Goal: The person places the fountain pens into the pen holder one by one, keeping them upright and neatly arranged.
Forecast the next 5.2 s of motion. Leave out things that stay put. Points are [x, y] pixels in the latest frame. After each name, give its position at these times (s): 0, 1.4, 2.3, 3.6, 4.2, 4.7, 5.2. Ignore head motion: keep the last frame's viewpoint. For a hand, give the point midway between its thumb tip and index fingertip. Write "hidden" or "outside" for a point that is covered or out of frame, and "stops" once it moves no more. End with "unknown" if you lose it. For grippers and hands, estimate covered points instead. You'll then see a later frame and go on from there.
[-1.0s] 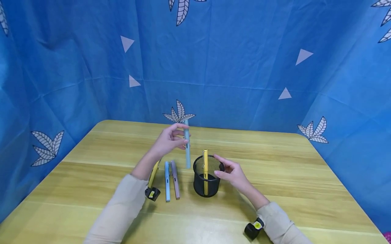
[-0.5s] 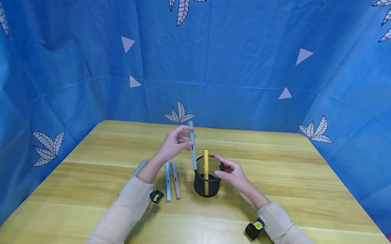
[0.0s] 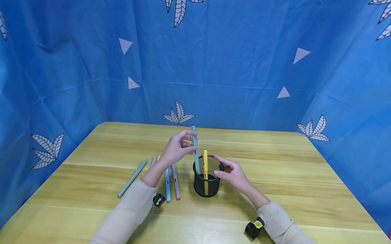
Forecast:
gray-blue fountain pen: [196, 150] [201, 164] [202, 169] stops
left hand: [198, 140] [204, 155] [206, 157] [199, 153] [195, 154] [191, 154] [185, 155]

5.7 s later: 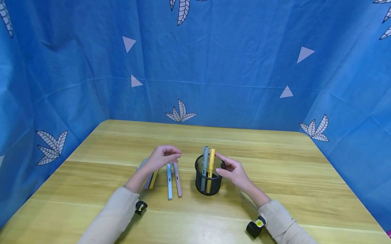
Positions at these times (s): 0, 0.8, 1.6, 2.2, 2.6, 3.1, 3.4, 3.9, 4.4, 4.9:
gray-blue fountain pen: [141, 165] [141, 165] [141, 165] [141, 165] [141, 165] [141, 165] [141, 165] [131, 174] stops
left hand: [182, 154] [171, 153] [160, 151] [157, 155] [150, 154] [147, 159] [147, 161] [147, 163] stops

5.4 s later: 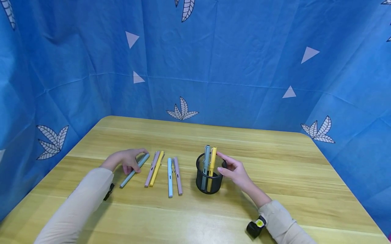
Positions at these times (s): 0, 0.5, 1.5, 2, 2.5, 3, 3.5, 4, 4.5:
gray-blue fountain pen: [135, 170] [133, 167] [139, 159] [142, 155] [149, 152] [155, 150] [164, 149] [174, 147] [188, 145]
left hand: [147, 162] [145, 157] [149, 150] [154, 145] [158, 141] [165, 142] [174, 141] [184, 139] [196, 134]

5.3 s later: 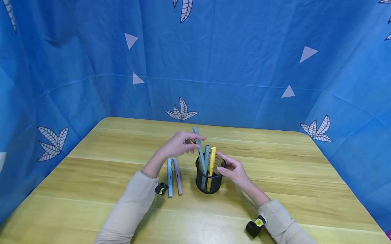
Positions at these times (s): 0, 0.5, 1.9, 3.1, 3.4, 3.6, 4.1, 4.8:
gray-blue fountain pen: [200, 150] [200, 156] [202, 163] [204, 165] [203, 166] [203, 166] [205, 169] [204, 170]
left hand: [204, 142] [205, 148] [207, 155] [207, 151] [208, 148] [208, 147] [206, 150] [205, 151]

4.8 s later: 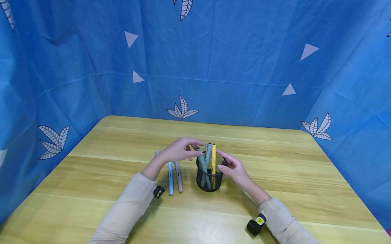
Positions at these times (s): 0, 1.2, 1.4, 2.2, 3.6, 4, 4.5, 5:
left hand: [205, 149] [193, 152] [191, 152] [183, 151] [167, 150] [166, 150] [161, 151] [161, 154]

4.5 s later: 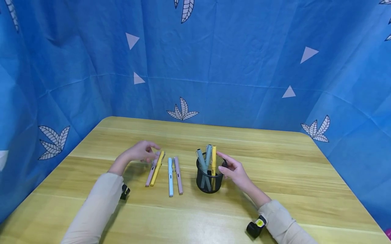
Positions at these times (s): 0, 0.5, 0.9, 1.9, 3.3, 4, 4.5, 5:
lilac fountain pen: [153, 169] [153, 169] [152, 168] [154, 167] [147, 165] [147, 161] [150, 157] [155, 150]
left hand: [161, 152] [161, 155] [160, 157] [161, 156] [156, 155] [157, 150] [158, 147] [163, 142]

